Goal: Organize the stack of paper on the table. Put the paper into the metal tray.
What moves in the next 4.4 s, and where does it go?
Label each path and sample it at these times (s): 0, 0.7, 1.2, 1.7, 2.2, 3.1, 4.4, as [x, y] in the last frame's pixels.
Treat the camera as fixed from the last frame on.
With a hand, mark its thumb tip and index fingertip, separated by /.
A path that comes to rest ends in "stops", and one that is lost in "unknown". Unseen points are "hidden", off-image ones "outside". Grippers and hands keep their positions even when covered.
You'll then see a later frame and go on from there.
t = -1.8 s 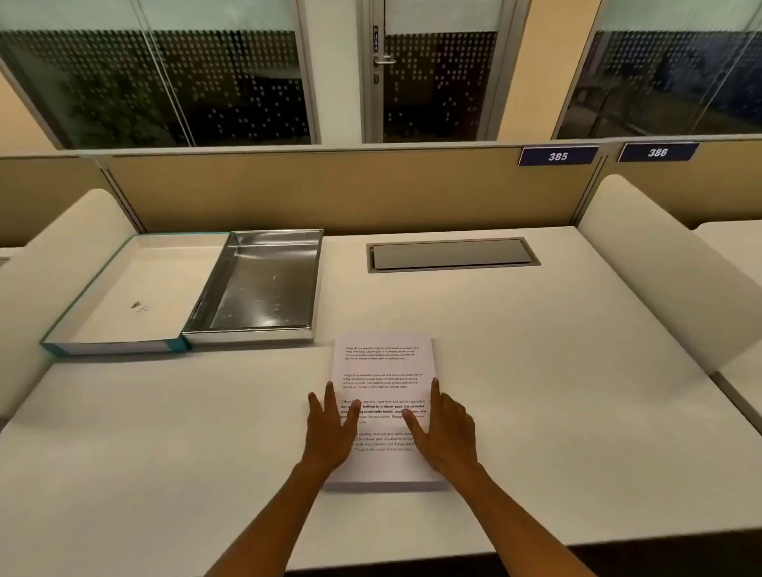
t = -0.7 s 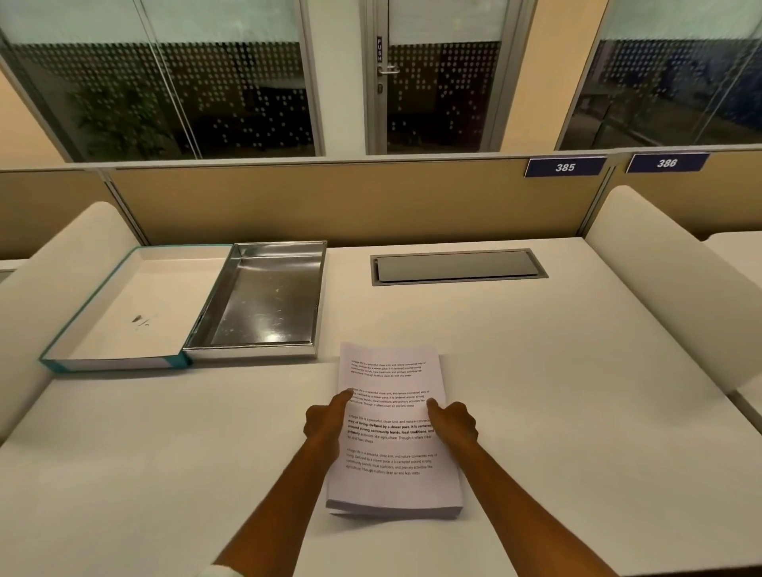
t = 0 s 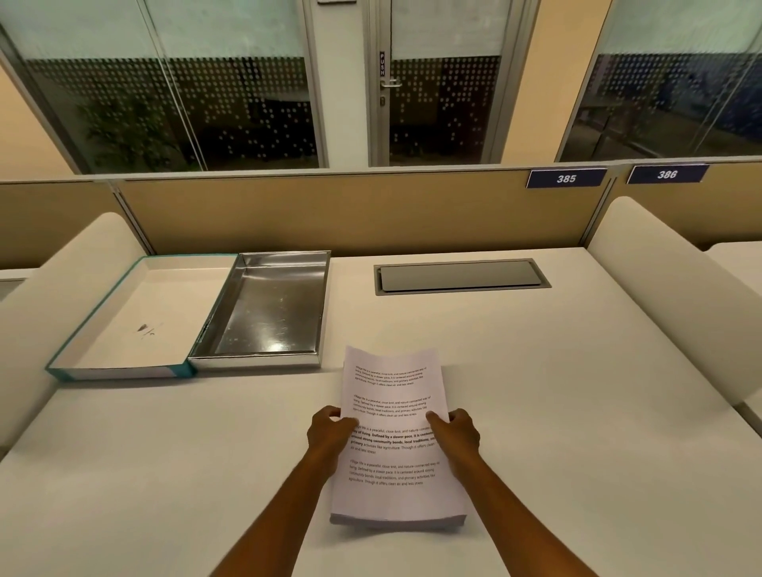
stack of printed paper: [396, 434] [400, 403] [399, 392] [398, 410] [400, 407] [398, 392] [275, 332]
left hand: [358, 420]/[349, 416] [357, 408]/[349, 395] [345, 399]/[338, 393] [328, 335]/[344, 360] [330, 331]/[341, 347] [338, 412]/[338, 391] [227, 331]/[231, 333]
right hand: [429, 413]/[441, 420] [443, 390]/[449, 383] [446, 398]/[457, 383] [476, 339]/[473, 334] [466, 329]/[463, 332] [451, 407]/[453, 392] [311, 317]/[311, 316]

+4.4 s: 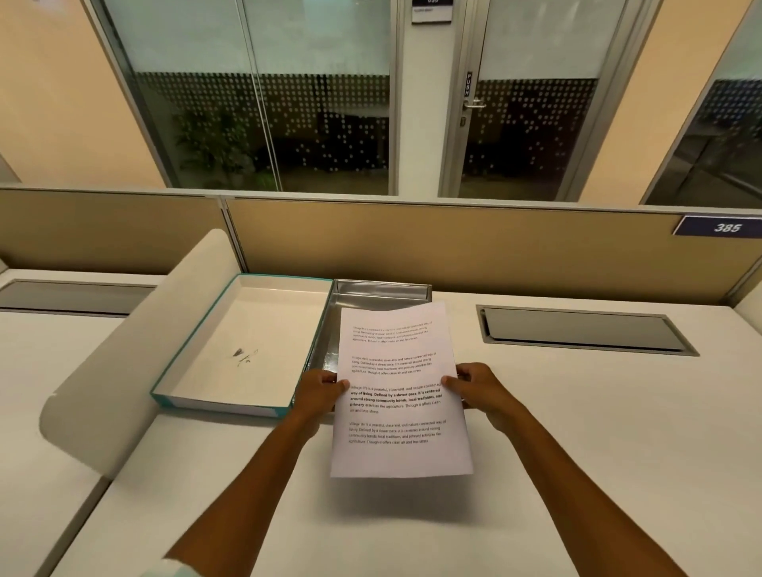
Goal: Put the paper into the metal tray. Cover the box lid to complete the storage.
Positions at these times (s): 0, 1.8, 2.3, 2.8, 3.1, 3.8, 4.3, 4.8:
stack of printed paper: [398, 388] [369, 346] stops
left hand: [348, 383]/[350, 384] [347, 396]/[337, 350] [347, 375]/[335, 355] [340, 381]/[332, 354] [349, 366]/[337, 370] [252, 387]/[263, 407] [266, 400]/[258, 411] [266, 384]/[252, 384]

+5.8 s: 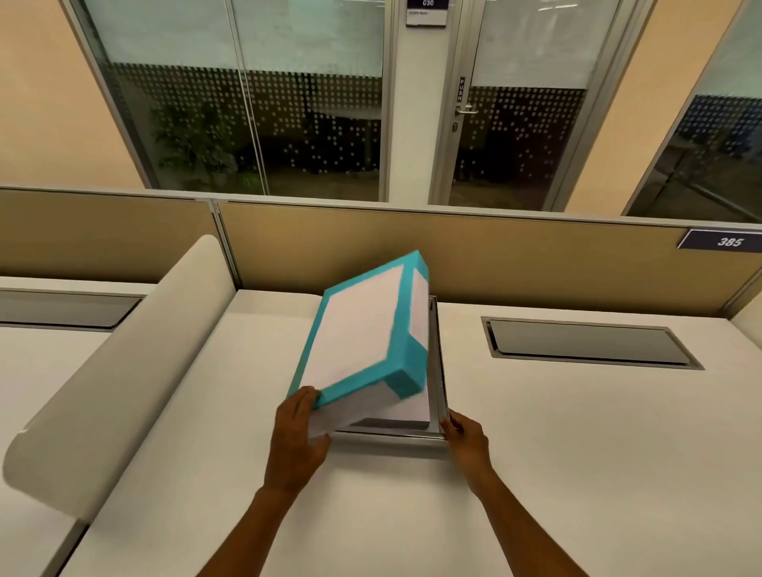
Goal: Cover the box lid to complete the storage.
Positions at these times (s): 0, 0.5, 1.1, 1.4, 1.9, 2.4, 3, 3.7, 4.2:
teal and white box lid: [360, 333] [375, 353] [376, 351] [376, 348] [380, 354] stops
left hand: [331, 439]/[319, 394] [337, 459]/[348, 417] [317, 396]/[298, 396] [310, 400]/[294, 395] [312, 398]/[304, 390] [346, 387]/[340, 365] [353, 384]/[341, 362] [355, 358]/[341, 333] [355, 357]/[342, 334]
right hand: [441, 416]/[436, 423] [458, 403]/[443, 412] [441, 387]/[439, 392] [444, 386]/[440, 393] [443, 395]/[440, 406] [411, 383]/[424, 358] [402, 378]/[422, 355] [402, 355]/[426, 333] [398, 358]/[424, 333]

